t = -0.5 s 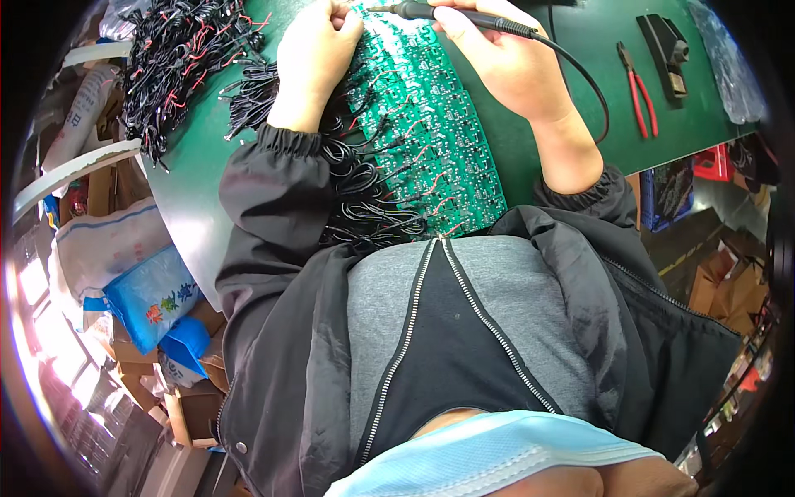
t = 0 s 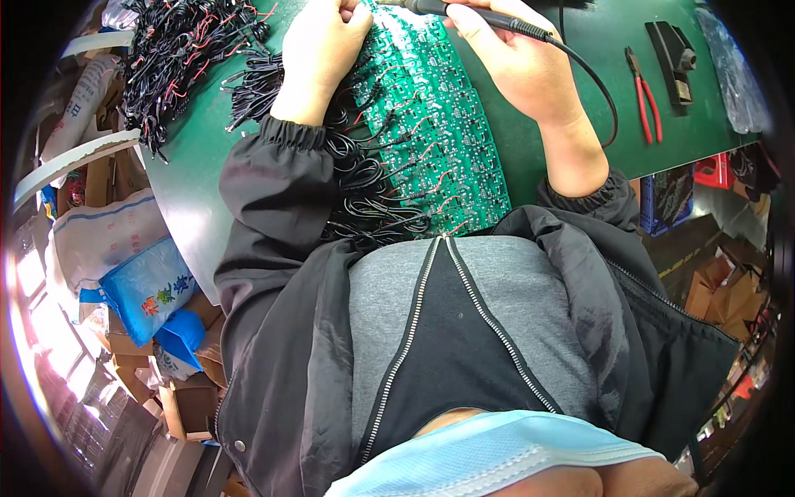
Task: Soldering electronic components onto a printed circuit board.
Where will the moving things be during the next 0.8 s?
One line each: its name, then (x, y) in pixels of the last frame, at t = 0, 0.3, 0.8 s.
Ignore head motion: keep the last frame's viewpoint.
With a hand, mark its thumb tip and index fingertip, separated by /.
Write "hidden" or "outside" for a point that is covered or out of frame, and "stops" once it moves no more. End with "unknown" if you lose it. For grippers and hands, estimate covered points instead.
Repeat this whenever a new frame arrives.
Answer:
black corded soldering iron: (472, 15) (491, 8) (507, 14)
right hand: (452, 15)/(448, 3) (462, 7)/outside (496, 15)/outside

